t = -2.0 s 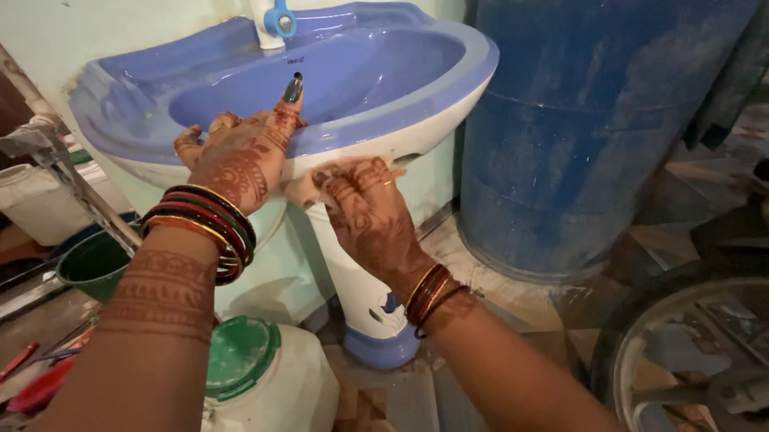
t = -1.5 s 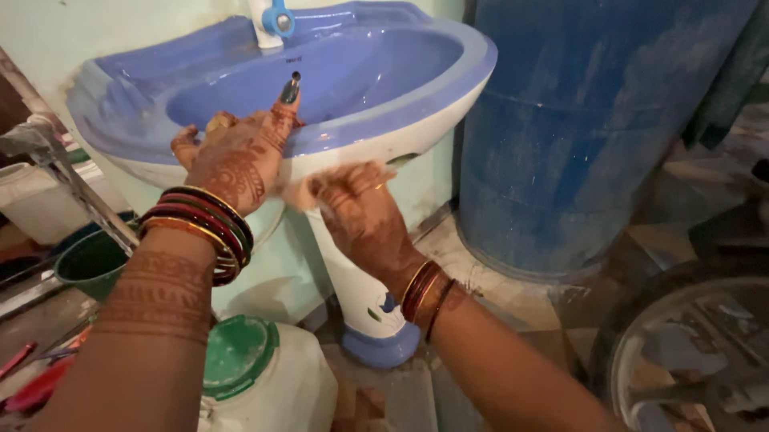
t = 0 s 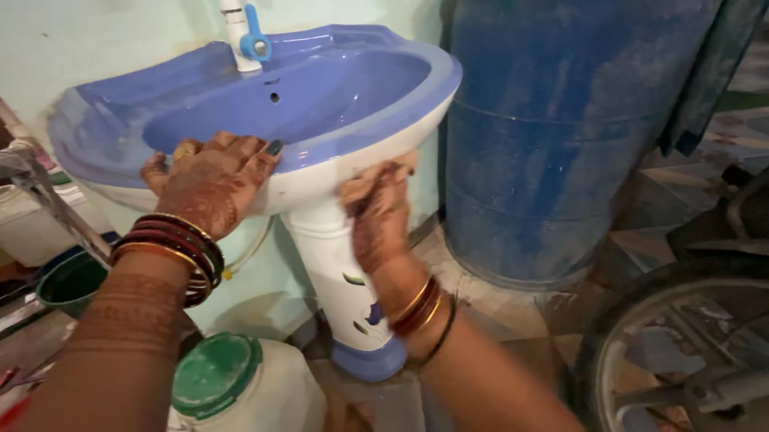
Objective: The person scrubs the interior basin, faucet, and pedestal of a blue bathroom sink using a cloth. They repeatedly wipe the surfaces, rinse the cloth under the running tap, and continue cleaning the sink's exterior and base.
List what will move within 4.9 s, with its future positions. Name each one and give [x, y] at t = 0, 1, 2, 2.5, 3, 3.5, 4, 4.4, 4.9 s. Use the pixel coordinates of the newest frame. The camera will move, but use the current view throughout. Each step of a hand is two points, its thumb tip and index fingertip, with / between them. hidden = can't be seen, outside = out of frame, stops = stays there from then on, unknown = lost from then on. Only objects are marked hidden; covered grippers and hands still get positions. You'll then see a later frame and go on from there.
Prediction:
peach-colored cloth: [373, 179] [432, 99] [400, 161] [387, 185] [357, 214] [317, 223] [305, 252] [295, 223] [314, 253]
left hand: [269, 161]/[261, 153] [294, 183]/[283, 132] [417, 174]/[425, 128] [396, 245]/[399, 200] [306, 303]/[285, 283] [291, 300]/[297, 281] [286, 300]/[293, 282] stops
right hand: [391, 152]/[375, 161] [431, 108]/[434, 96] [424, 141]/[397, 123] [397, 174]/[377, 162] [381, 192]/[370, 184] [341, 243]/[321, 225] [324, 261]/[299, 255] [307, 234]/[286, 222] [338, 254]/[310, 258]

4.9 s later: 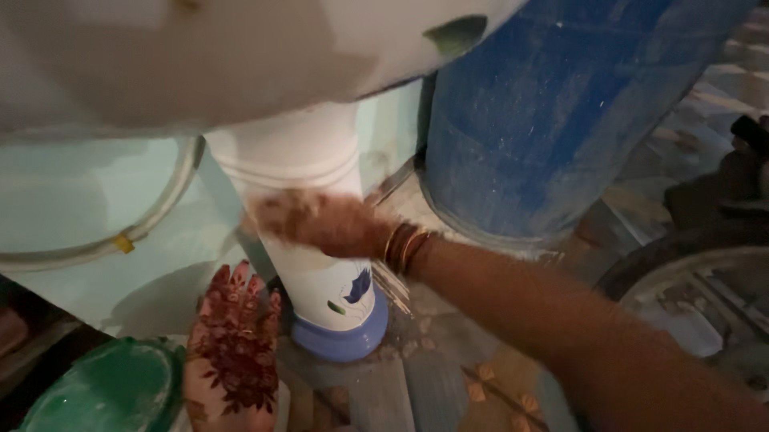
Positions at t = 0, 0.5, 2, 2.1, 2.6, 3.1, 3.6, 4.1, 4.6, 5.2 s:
peach-colored cloth: [264, 214] [290, 241] [371, 193] [364, 215] [359, 116] [379, 231] [349, 160] [356, 246] [363, 249] [367, 316]
left hand: [205, 306]/[226, 270] [224, 305]/[246, 270] [367, 235]/[371, 194] [364, 239]/[368, 195] [372, 171]/[355, 146] [364, 243]/[375, 220] [366, 203]/[350, 184] [353, 283]/[355, 267] [351, 283]/[361, 263] [353, 327]/[373, 309]
right hand: [305, 215]/[258, 221] [324, 243]/[285, 251] [451, 223]/[404, 208] [455, 223]/[408, 209] [458, 230]/[418, 218] [455, 237]/[421, 230] [456, 248]/[426, 236] [458, 252]/[437, 243] [459, 259]/[433, 253] [470, 274]/[445, 269]

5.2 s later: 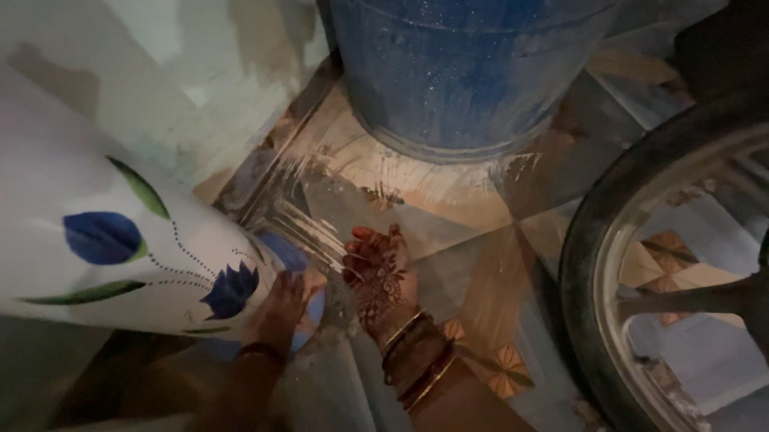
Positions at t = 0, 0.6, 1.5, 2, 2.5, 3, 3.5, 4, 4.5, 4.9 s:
peach-colored cloth: [308, 290] [303, 264] [58, 167] outside [59, 165] outside outside hidden hidden hidden
left hand: [293, 310]/[313, 279] [292, 296]/[303, 252] [171, 282]/[194, 232] outside [11, 214]/[9, 110] outside unknown
right hand: [398, 228]/[360, 231] [413, 221]/[376, 232] [291, 231]/[254, 239] [290, 233]/[239, 245] [262, 238]/[218, 252] [101, 238]/[57, 243] outside unknown

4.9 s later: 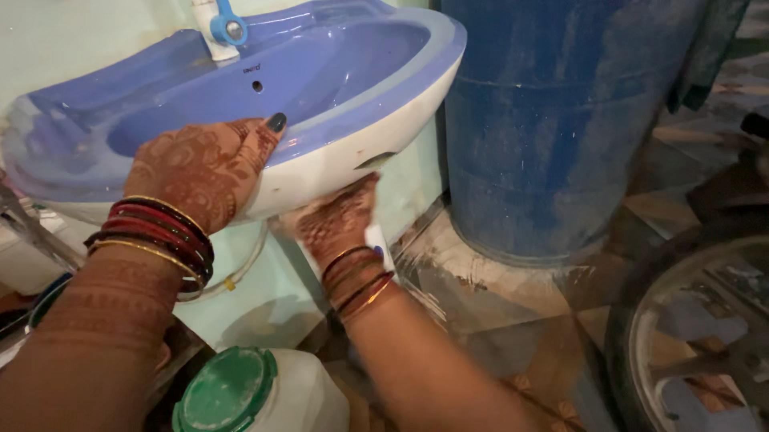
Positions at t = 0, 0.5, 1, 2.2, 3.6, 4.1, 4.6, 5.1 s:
peach-colored cloth: [300, 218] [349, 271] [398, 301] [377, 310] [291, 210] [319, 219] [332, 245] [384, 211]
left hand: [269, 132]/[243, 154] [272, 117]/[258, 137] [378, 311]/[329, 279] [360, 308]/[346, 282] [309, 205]/[285, 198] [354, 228]/[324, 224] [360, 242]/[327, 245] [359, 223]/[373, 194]
right hand: [356, 145]/[343, 142] [368, 218]/[355, 212] [407, 283]/[390, 276] [393, 319]/[379, 316] [404, 267]/[390, 270] [412, 265]/[397, 271] [419, 266]/[403, 268] [428, 262]/[411, 265]

